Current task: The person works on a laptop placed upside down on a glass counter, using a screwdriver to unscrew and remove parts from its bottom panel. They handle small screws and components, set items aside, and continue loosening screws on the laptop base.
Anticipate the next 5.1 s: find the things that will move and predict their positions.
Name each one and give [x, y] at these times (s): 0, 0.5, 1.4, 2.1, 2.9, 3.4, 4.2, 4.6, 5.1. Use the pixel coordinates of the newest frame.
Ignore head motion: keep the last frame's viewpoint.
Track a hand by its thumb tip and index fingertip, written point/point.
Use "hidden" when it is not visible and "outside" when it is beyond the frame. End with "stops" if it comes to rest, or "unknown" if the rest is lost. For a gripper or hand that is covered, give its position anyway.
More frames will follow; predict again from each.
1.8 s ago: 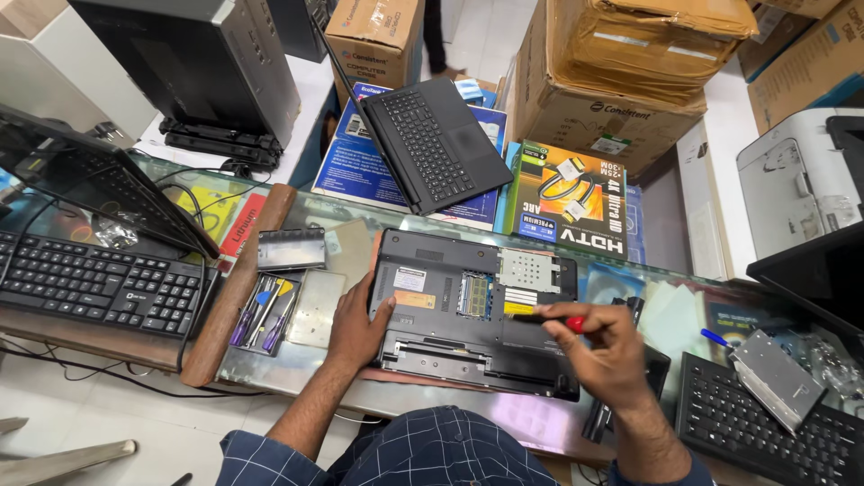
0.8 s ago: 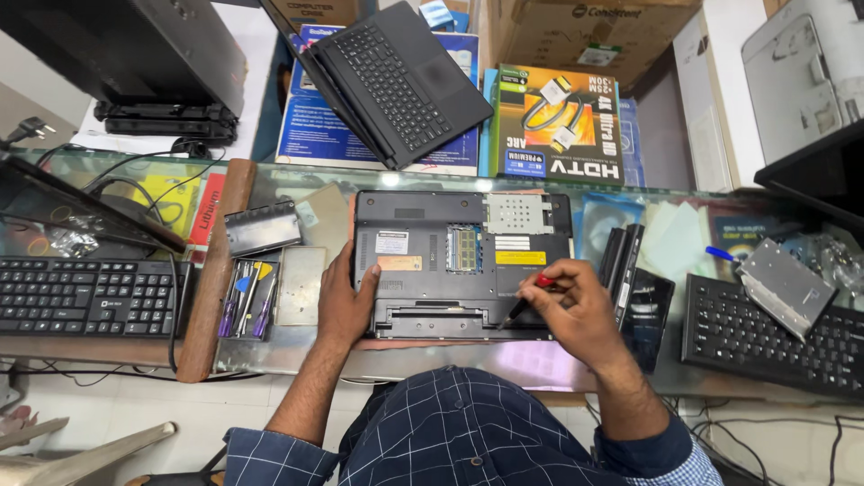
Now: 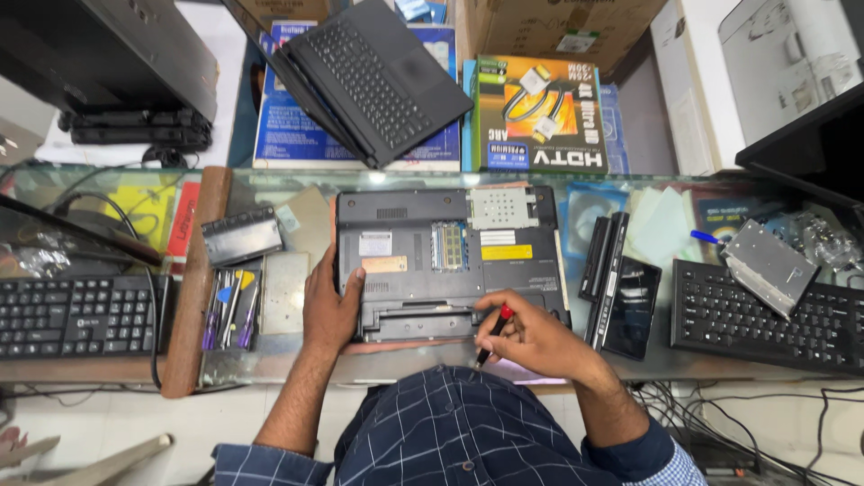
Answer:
black screwdriver with red cap: [493, 336] [555, 265] [567, 180] [522, 191] [479, 203] [483, 202] [514, 224] [498, 251] [507, 271]
hard drive in silver metal caddy: [499, 208] [499, 208] [499, 208] [487, 213] [483, 218] [481, 221] [483, 246] [424, 276] [312, 317]
left hand: [360, 273]/[331, 244] [357, 280]/[328, 250] [371, 277]/[346, 241] [369, 277]/[344, 242] [368, 280]/[343, 245] [366, 280]/[341, 245] [484, 310]/[425, 218] [459, 321]/[412, 235] [305, 332]/[325, 283]
right hand: [487, 343]/[479, 309] [550, 260]/[571, 234] [557, 176]/[576, 154] [480, 222]/[487, 193] [470, 211]/[470, 197] [473, 209]/[473, 196] [498, 229]/[510, 208] [486, 241]/[484, 227] [496, 248]/[492, 241]

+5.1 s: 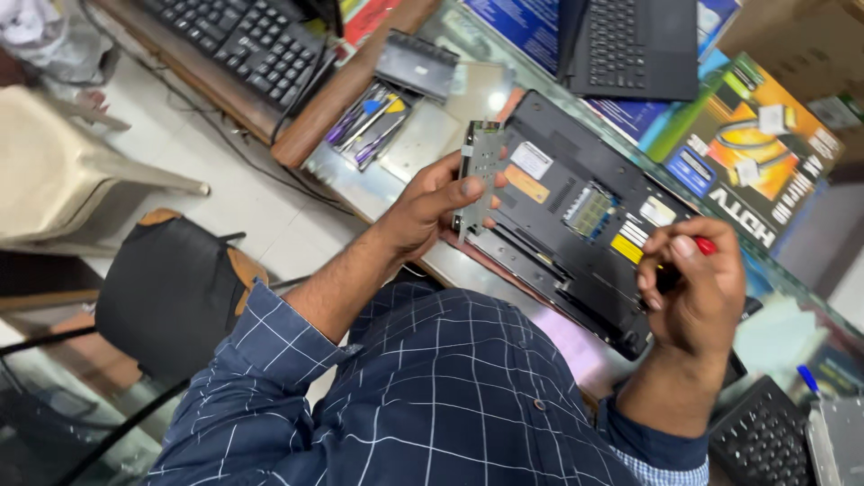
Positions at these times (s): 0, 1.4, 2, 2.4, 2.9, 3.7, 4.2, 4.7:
black screwdriver with red cap: [675, 270] [681, 281] [684, 300] [693, 291] [692, 341] [553, 393] [549, 388] [548, 387]
left hand: [474, 186]/[497, 158] [418, 276]/[430, 235] [413, 265]/[426, 240] [431, 285]/[448, 254] [457, 294]/[476, 266] [462, 291]/[469, 279] [420, 304]/[433, 275] [397, 291]/[408, 269]
right hand: [686, 243]/[684, 234] [690, 261]/[692, 265] [707, 293]/[719, 278] [718, 283]/[725, 264] [706, 334]/[720, 324] [543, 360]/[559, 376] [533, 355]/[572, 348] [526, 360]/[568, 351]

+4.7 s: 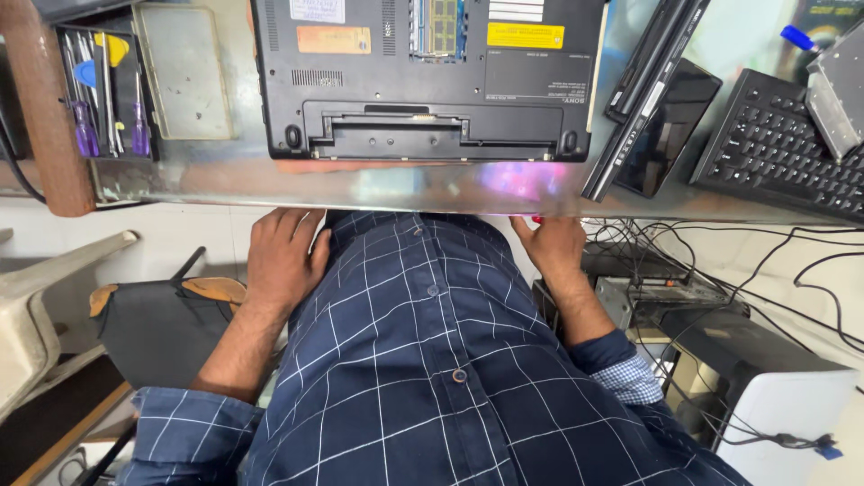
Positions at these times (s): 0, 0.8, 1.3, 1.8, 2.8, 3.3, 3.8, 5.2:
black screwdriver with red cap: [537, 219] hidden hidden [535, 245] [523, 72] [518, 79] [512, 69] [518, 65]
left hand: [328, 235]/[321, 206] [312, 197]/[307, 196] [302, 164]/[296, 165] [279, 135]/[271, 123] [344, 140]/[267, 68] [345, 142]/[271, 68] [346, 141]/[272, 68] [344, 151]/[268, 83]
right hand: [503, 206]/[539, 169] [492, 190]/[525, 141] [492, 174]/[509, 127] [530, 250]/[514, 221] [514, 64]/[533, 42] [497, 92]/[533, 74] [494, 82]/[523, 61] [517, 91]/[521, 55]

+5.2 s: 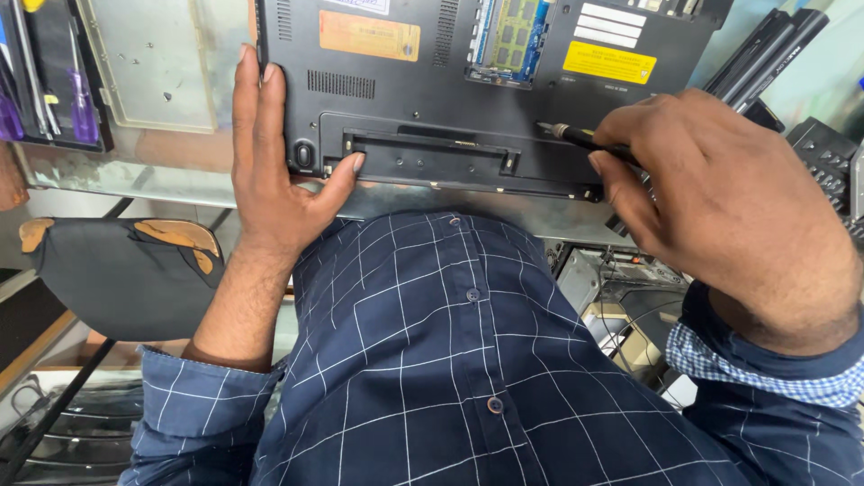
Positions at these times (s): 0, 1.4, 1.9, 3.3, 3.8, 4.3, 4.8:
black screwdriver with red cap: [607, 143] [598, 123] [621, 108] [633, 106] stops
bunch of long steel screwdriver bits: [30, 68] [30, 68] hidden hidden [63, 83] [67, 76] [50, 76]
left hand: [356, 156]/[271, 78] [370, 153]/[281, 67] [95, 78]/[43, 57] [46, 59]/[29, 50] [7, 56]/[39, 74] [23, 73]/[38, 92] [43, 79]/[32, 95]
right hand: [596, 169]/[617, 136] [597, 141]/[601, 112] [622, 120]/[631, 104] [646, 122]/[657, 116] [658, 118]/[660, 120] [651, 121]/[659, 118] [650, 125]/[657, 116]

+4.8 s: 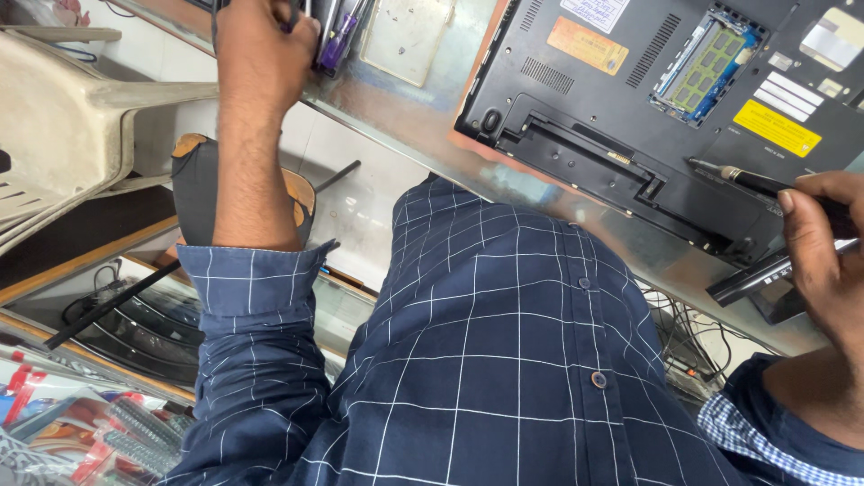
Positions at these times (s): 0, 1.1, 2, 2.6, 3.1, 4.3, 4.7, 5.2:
black screwdriver with red cap: [779, 189] [776, 194] [791, 195] [800, 191] [832, 200] [597, 101] [605, 81] [619, 67]
bunch of long steel screwdriver bits: [317, 22] [330, 17] [342, 13] [330, 4] [316, 19] [555, 83] [559, 62] [557, 62]
left hand: [310, 22]/[297, 31] [315, 35]/[313, 27] [306, 20]/[307, 7] [333, 26]/[311, 5] [319, 20]/[317, 26] [528, 117]/[543, 95] [539, 104]/[539, 89] [528, 78]/[526, 68]
right hand: [793, 212]/[801, 206] [786, 215]/[801, 210] [812, 219]/[820, 213] [816, 213]/[828, 207] outside/[862, 200] [544, 97]/[545, 88] [552, 78]/[558, 81] [572, 61]/[568, 65]

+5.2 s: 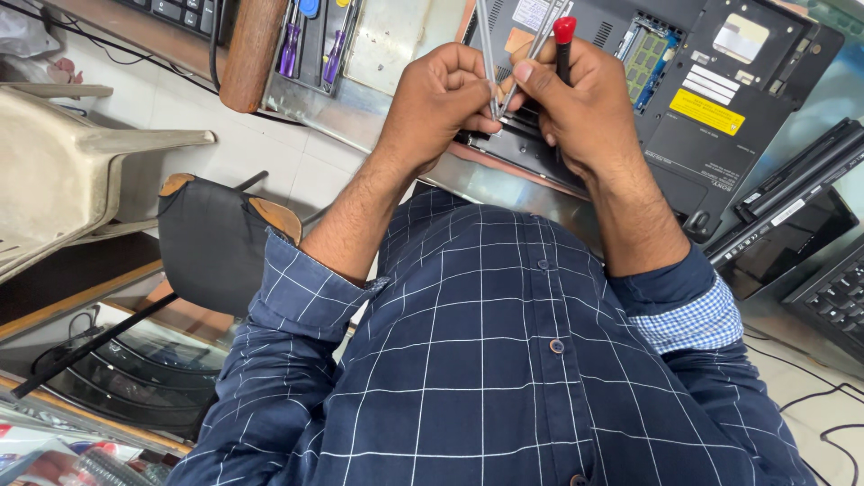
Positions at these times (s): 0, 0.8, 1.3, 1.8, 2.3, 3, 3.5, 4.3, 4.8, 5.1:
black screwdriver with red cap: [563, 68] [623, 42] [587, 54] [582, 47] [603, 70] [583, 58] [577, 59] [588, 46] [601, 45] [584, 52]
bunch of long steel screwdriver bits: [510, 61] [543, 50] [522, 57] [522, 50] [574, 44] [556, 46] [535, 56] [530, 55] [534, 64] [532, 64]
left hand: [490, 85]/[487, 77] [500, 74]/[505, 39] [490, 79]/[504, 38] [497, 88]/[495, 83] [503, 91]/[498, 82] [538, 92]/[532, 96] [528, 76]/[527, 74] [534, 80]/[525, 62] [536, 94]/[527, 77] [533, 96]/[524, 85]
right hand: [524, 64]/[522, 70] [587, 49]/[576, 40] [533, 70]/[540, 43] [531, 60]/[544, 44] [612, 2]/[605, 11] [616, 3]/[604, 10] [565, 19]/[563, 29] [543, 31]/[545, 37] [545, 38]/[549, 53] [533, 48]/[545, 59]

